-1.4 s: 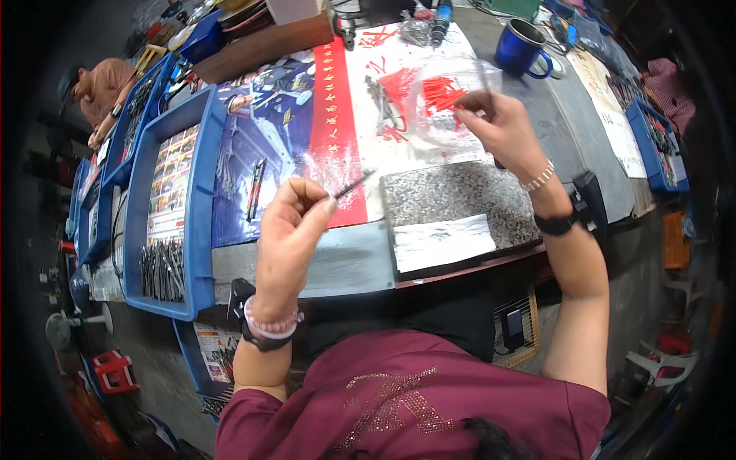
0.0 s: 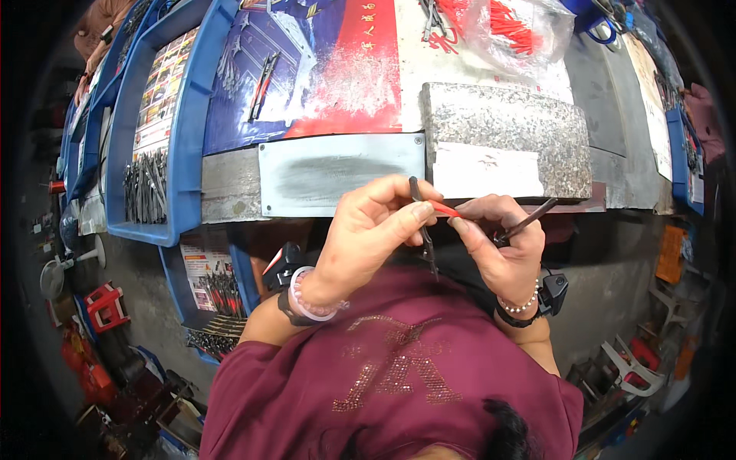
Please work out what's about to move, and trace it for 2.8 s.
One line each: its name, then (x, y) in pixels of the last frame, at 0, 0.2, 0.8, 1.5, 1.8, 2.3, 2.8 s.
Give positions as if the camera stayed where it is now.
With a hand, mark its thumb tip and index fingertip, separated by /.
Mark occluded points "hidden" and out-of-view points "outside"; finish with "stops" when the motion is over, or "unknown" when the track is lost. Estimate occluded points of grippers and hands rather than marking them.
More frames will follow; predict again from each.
black metal tweezers: (424, 230) (421, 224) (423, 229) (438, 243) (436, 249) (430, 243) (425, 246)
small red plastic strip: (444, 209) (442, 208) (426, 222) (443, 239) (441, 242) (436, 241) (432, 243)
slim dark metal hand tool: (527, 221) (525, 224) (481, 270) (508, 262) (500, 263) (498, 246) (498, 244)
left hand: (423, 202)/(435, 193) (396, 184)/(421, 179) (408, 199)/(430, 201) (429, 214)/(447, 221) (432, 219)/(443, 226) (429, 219)/(434, 230) (423, 216)/(427, 223)
right hand: (460, 223)/(459, 212) (457, 226)/(457, 207) (441, 244)/(435, 228) (452, 260)/(450, 239) (448, 263)/(447, 239) (442, 261)/(443, 236) (443, 256)/(442, 234)

